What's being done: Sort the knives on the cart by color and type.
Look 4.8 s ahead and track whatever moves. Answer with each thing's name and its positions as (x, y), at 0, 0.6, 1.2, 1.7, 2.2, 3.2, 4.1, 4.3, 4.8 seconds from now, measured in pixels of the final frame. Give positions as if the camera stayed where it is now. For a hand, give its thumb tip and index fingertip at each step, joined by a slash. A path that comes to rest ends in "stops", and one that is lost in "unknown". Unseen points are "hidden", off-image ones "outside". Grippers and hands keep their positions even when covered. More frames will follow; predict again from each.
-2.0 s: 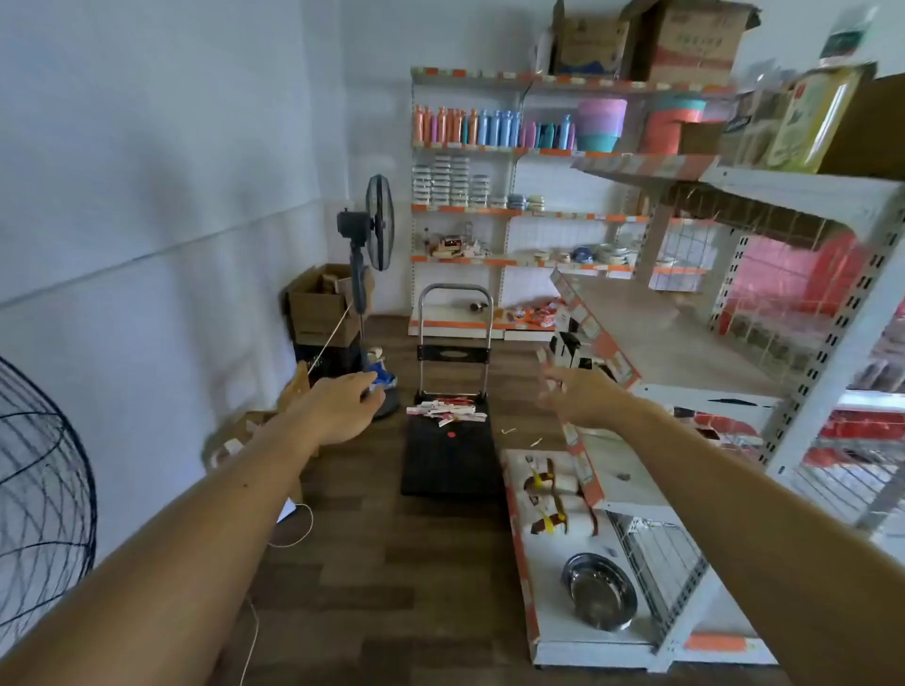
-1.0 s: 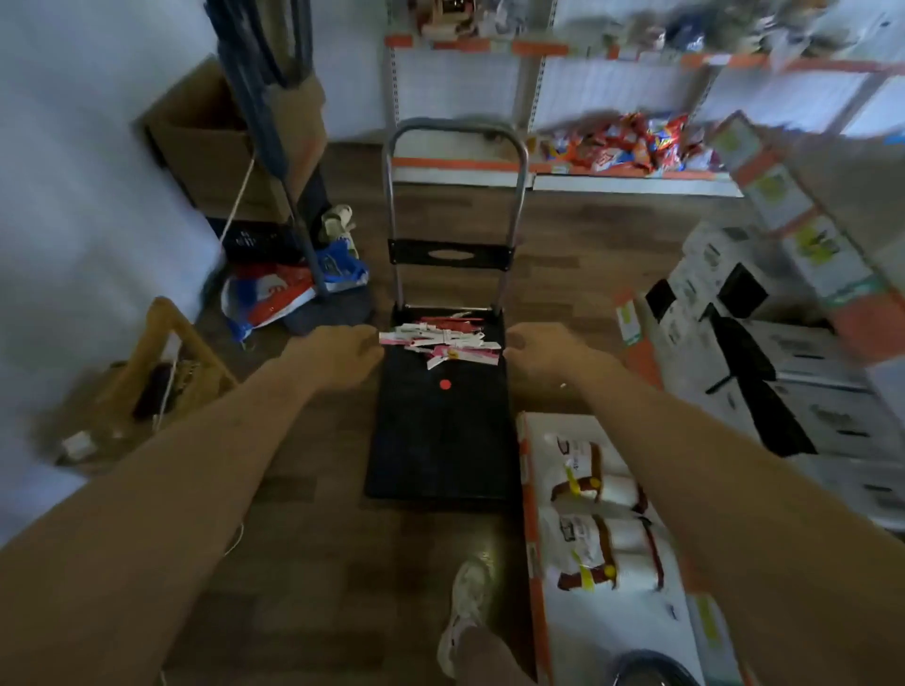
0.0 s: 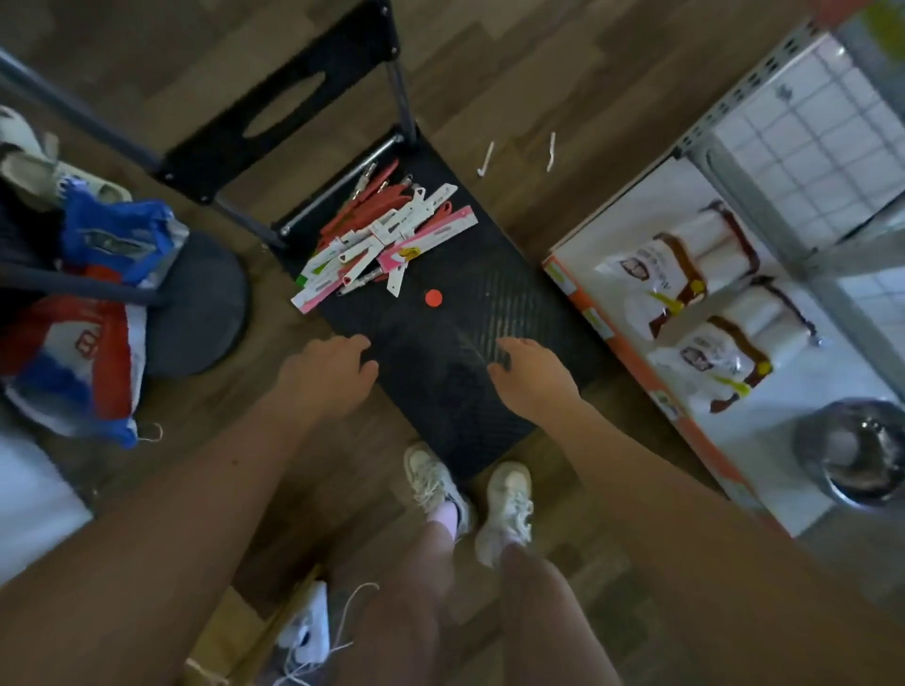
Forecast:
steel-handled knife in pink fruit-print sleeve: (410, 248) (410, 248) (410, 248) (410, 248) (412, 250) (412, 220) (492, 298) (497, 311) (491, 368)
white sheathed knife with tag: hidden hidden hidden hidden hidden (404, 259) (531, 343) (526, 371) (522, 388)
left hand: (376, 353)/(370, 337) (373, 306)/(371, 298) (335, 249)/(336, 242) (376, 261)/(367, 246) (379, 277)/(376, 260) (405, 247)/(389, 250) (484, 322)/(470, 320) (490, 334)/(476, 332) (482, 384)/(466, 380)
right hand: (493, 357)/(499, 331) (483, 373)/(495, 358) (407, 324)/(428, 315) (423, 286)/(435, 289) (418, 255)/(420, 249) (394, 259)/(406, 267) (560, 357)/(563, 357) (563, 371)/(565, 364) (552, 389)/(551, 384)

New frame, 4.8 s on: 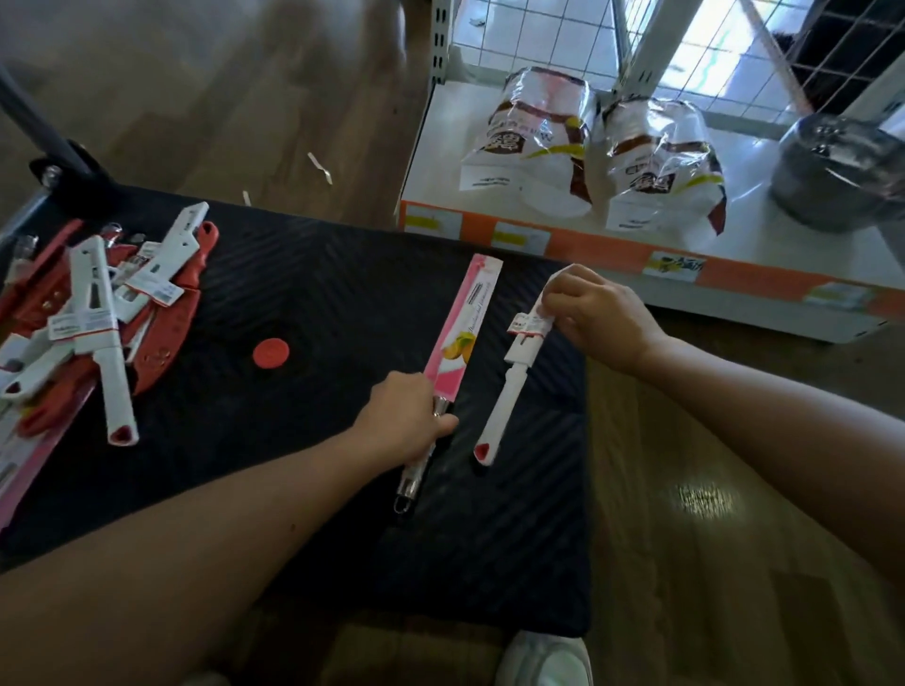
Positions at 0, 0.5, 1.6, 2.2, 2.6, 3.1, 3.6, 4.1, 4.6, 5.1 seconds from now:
white sheathed knife with tag: (519, 365) (533, 400) (535, 412) stops
white sheathed knife with red-tipped handle: (102, 344) (102, 344) (103, 343) (115, 332) (152, 280) (367, 325) (516, 386) (512, 395) (512, 398) (498, 402)
white sheathed knife with label: (134, 293) (134, 293) (134, 293) (149, 307) (243, 294) (452, 342) (547, 382) (547, 401) (551, 405) (530, 413)
left hand: (457, 415)/(424, 423) (478, 398)/(443, 400) (126, 358)/(86, 384) (139, 373)/(100, 393) (170, 319)/(159, 339) (377, 365)/(371, 370) (528, 420)/(522, 426) (524, 433)/(515, 430) (520, 411)/(511, 404) (354, 330)/(343, 316)
right hand: (556, 331)/(549, 324) (549, 356)/(508, 334) (199, 274)/(169, 253) (196, 291)/(156, 265) (307, 261)/(280, 251) (494, 297)/(450, 288) (566, 325)/(516, 326) (549, 347)/(512, 333) (549, 356)/(507, 325) (429, 307)/(397, 275)

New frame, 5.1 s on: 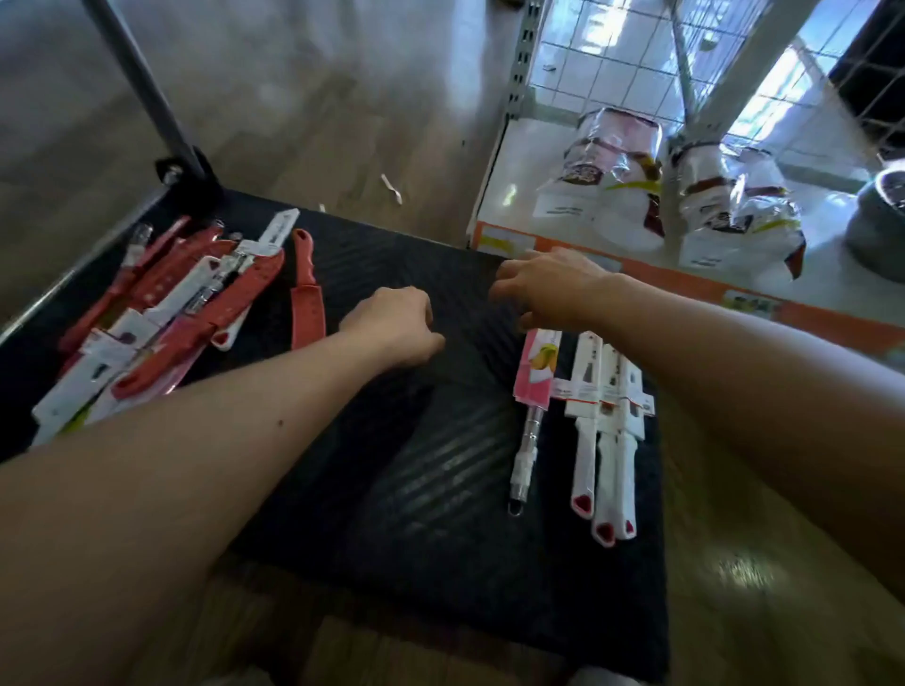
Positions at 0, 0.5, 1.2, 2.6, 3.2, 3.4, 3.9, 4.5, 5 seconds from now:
red sheathed knife: (307, 300) (307, 300) (321, 306) (462, 366) (453, 370) stops
red sheathed knife: (202, 322) (202, 322) (209, 319) (426, 347) (425, 361) stops
white sheathed knife with tag: (252, 273) (252, 273) (252, 273) (252, 273) (252, 273) (252, 273) (252, 273) (255, 273) (277, 268)
white sheathed knife with red-tipped handle: (144, 328) (144, 328) (144, 328) (144, 328) (144, 328) (144, 328) (144, 328) (159, 317) (182, 291)
left hand: (444, 335)/(431, 322) (222, 307)/(206, 292) (201, 340)/(181, 331) (435, 376)/(408, 385) (421, 368)/(382, 376) (347, 338)/(316, 344) (189, 304)/(172, 284) (176, 312)/(165, 284) (216, 281)/(207, 275)
right hand: (513, 321)/(482, 288) (358, 279)/(324, 256) (316, 274)/(292, 263) (446, 381)/(452, 395) (460, 362)/(469, 375) (436, 319)/(446, 324) (254, 277)/(276, 276) (222, 312)/(256, 300) (278, 312)/(295, 308)

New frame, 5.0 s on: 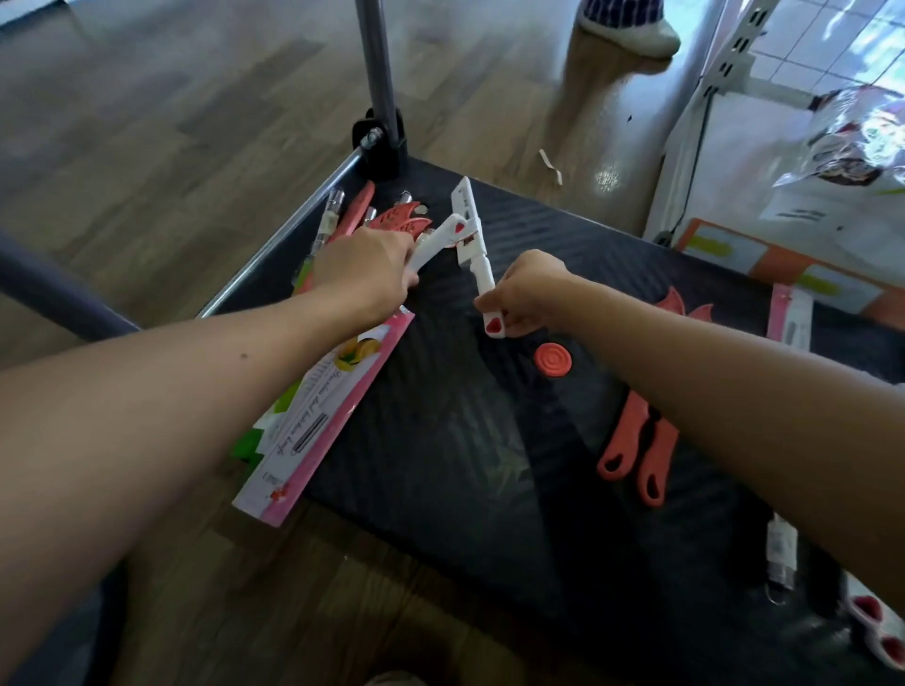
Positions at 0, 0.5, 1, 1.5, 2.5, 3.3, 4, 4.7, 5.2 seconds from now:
white sheathed knife with tag: (477, 255) (636, 280) (791, 356) (840, 425) outside outside stops
white sheathed knife with red-tipped handle: (389, 272) (601, 239) (777, 390) (779, 442) (861, 483) (849, 483) stops
red sheathed knife: (334, 249) (334, 249) (334, 249) hidden hidden hidden hidden (323, 264) (333, 264)
steel-handled knife in pink fruit-print sleeve: (368, 339) (368, 339) (368, 339) (368, 339) (368, 339) (368, 339) (368, 339) (365, 339) (397, 344)
left hand: (421, 263)/(407, 255) (598, 255)/(588, 255) (756, 393)/(773, 419) (731, 427)/(760, 462) (817, 471)/(882, 516) (752, 391)/(784, 359) (481, 269)/(454, 252) (334, 313)/(302, 289) (347, 289)/(320, 316)
right hand: (474, 304)/(490, 301) (627, 325)/(635, 330) (784, 407)/(792, 422) (814, 487)/(830, 507) outside (803, 382)/(800, 389) (523, 293)/(519, 266) (411, 295)/(369, 259) (441, 294)/(417, 275)

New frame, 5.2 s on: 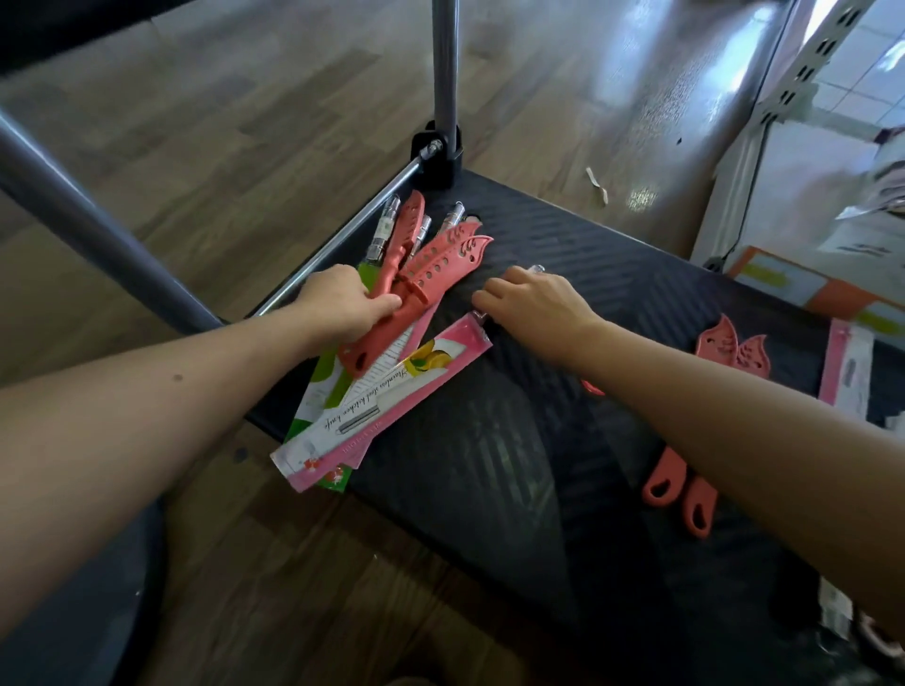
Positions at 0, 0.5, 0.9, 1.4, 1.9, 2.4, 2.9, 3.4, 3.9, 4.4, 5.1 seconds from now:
red sheathed knife: (392, 269) (474, 245) (615, 284) (702, 381) (709, 383) (703, 377) stops
steel-handled knife in pink fruit-print sleeve: (445, 351) (553, 338) (729, 353) (856, 450) (831, 463) (812, 444) stops
red sheathed knife: (421, 297) (421, 297) (421, 297) (421, 297) (421, 297) (421, 297) (421, 297) (427, 305) (463, 316) (638, 350) (738, 403)
red sheathed knife: (407, 287) (407, 287) (407, 287) (407, 287) (407, 287) (407, 287) (407, 287) (402, 294) (418, 301) (595, 319) (680, 358)
left hand: (402, 293)/(373, 318) (484, 273)/(456, 287) (625, 315)/(592, 328) (698, 425)/(653, 430) (703, 434)/(648, 413) (677, 366)/(617, 340) (429, 288)/(393, 285) (387, 319)/(354, 311) (396, 327)/(388, 330) (581, 353)/(572, 368) (668, 381)/(667, 410)
right hand: (492, 304)/(469, 284) (599, 349)/(600, 330) (718, 397)/(747, 423) (804, 490)/(812, 506) (802, 495)/(819, 506) (749, 413)/(764, 375) (497, 339)/(506, 324) (394, 316)/(416, 349) (443, 348)/(455, 365) (623, 383)/(636, 408) (713, 428)/(738, 450)

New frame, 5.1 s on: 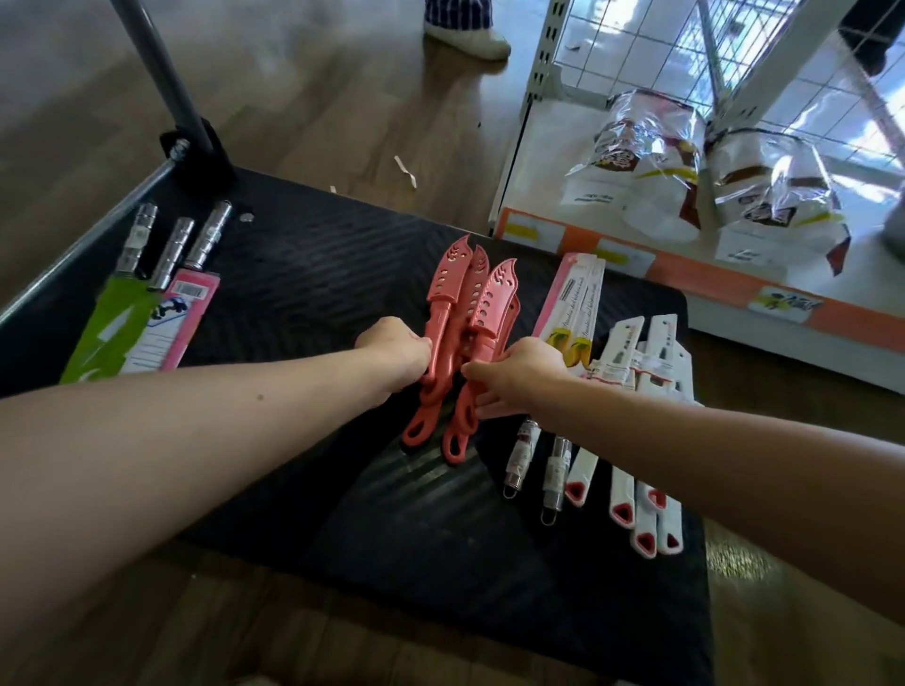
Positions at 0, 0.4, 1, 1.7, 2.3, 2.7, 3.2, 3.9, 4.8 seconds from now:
steel-handled knife in green sleeve: (141, 311) (141, 311) (141, 311) (141, 311) (143, 321) (172, 332) (291, 295) (276, 246) (244, 151)
steel-handled knife in pink barcode sleeve: (180, 304) (180, 304) (180, 304) (180, 304) (198, 312) (243, 324) (326, 273) (409, 249) (379, 197)
left hand: (426, 333)/(431, 359) (428, 333)/(413, 327) (280, 313)/(262, 291) (133, 252)/(177, 218) (133, 303)/(166, 290) (157, 277)/(195, 280) (223, 234)/(243, 247) (154, 208)/(191, 197) (169, 172)/(157, 157)
right hand: (461, 365)/(478, 378) (457, 329)/(472, 325) (300, 319)/(297, 279) (206, 255)/(165, 218) (209, 249)/(182, 236) (287, 256)/(263, 255) (402, 239)/(379, 226) (491, 241)/(475, 227) (445, 241)/(451, 226)

